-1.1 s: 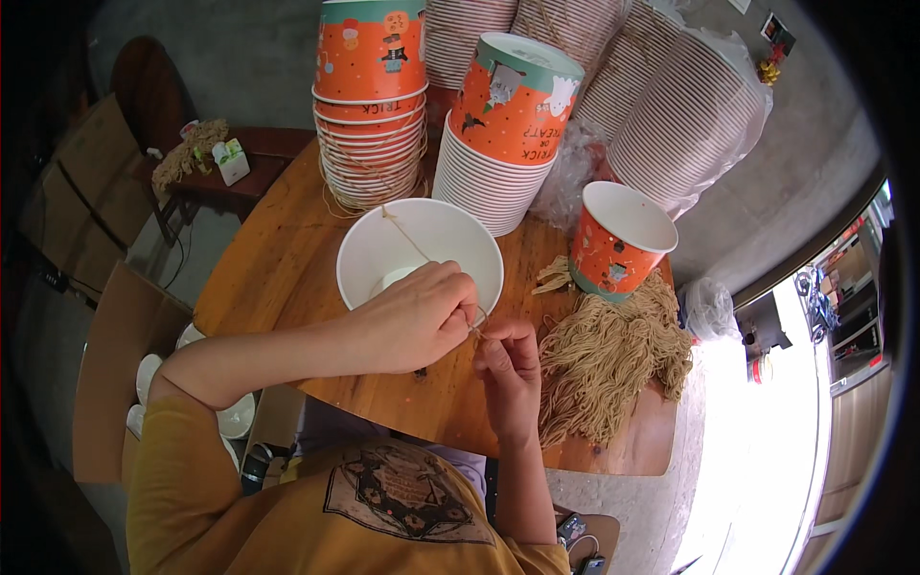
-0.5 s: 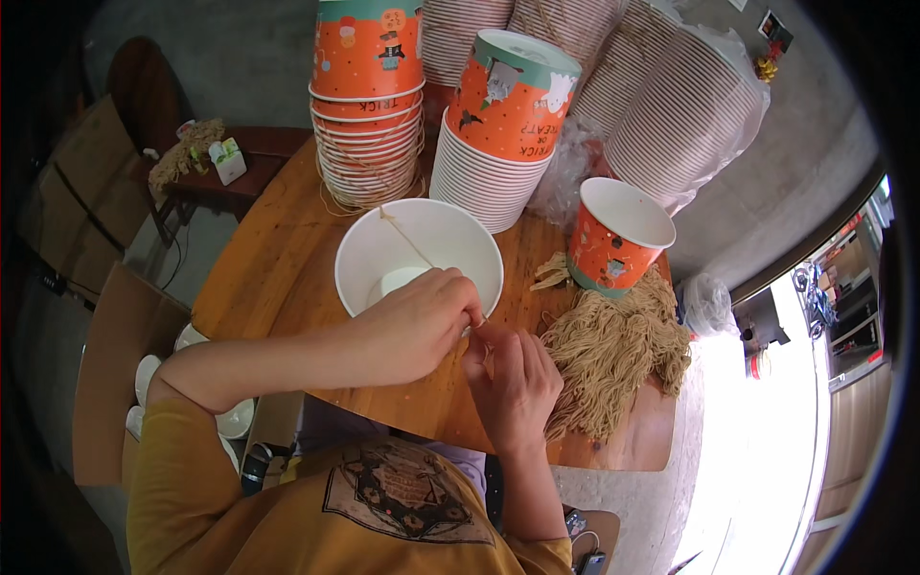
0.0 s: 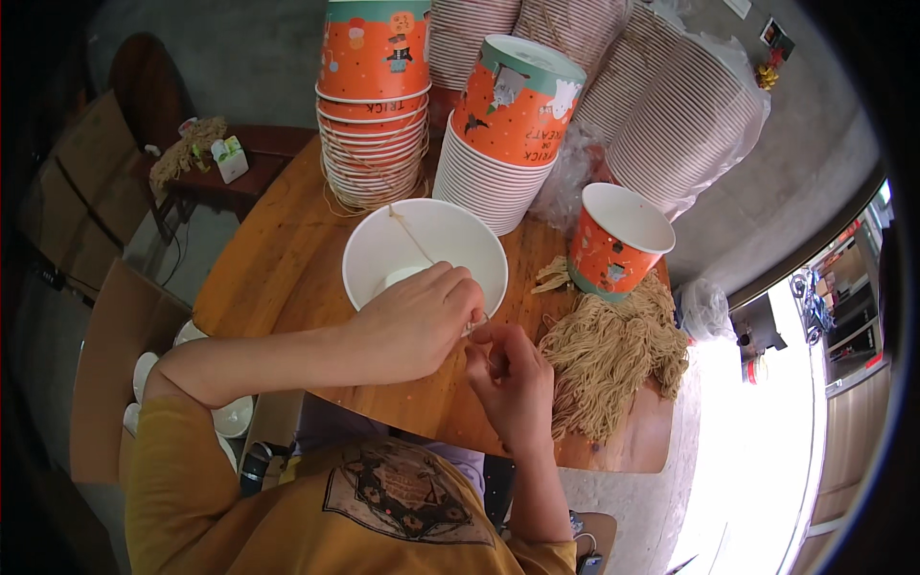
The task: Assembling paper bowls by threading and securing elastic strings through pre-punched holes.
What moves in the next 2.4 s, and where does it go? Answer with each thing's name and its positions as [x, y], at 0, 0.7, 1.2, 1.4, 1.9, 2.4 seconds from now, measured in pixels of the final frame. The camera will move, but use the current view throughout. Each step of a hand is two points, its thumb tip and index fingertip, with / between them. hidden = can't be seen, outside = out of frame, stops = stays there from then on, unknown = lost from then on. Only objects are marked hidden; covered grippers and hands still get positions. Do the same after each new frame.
paper bowl with white interior: [425, 263] [431, 282] [438, 284] [438, 285] [436, 283] [426, 283]
tan elastic string: [430, 259] [431, 285] [452, 265] stops
left hand: [455, 329]/[466, 314] [410, 365]/[420, 354] [397, 341]/[387, 331] [415, 331]/[397, 319] [391, 343]/[379, 340] [390, 371]/[399, 360]
right hand: [479, 354]/[488, 345] [468, 313]/[454, 307] [423, 308]/[428, 313] [420, 307]/[426, 312] [427, 305]/[435, 312] [416, 319]/[428, 316]

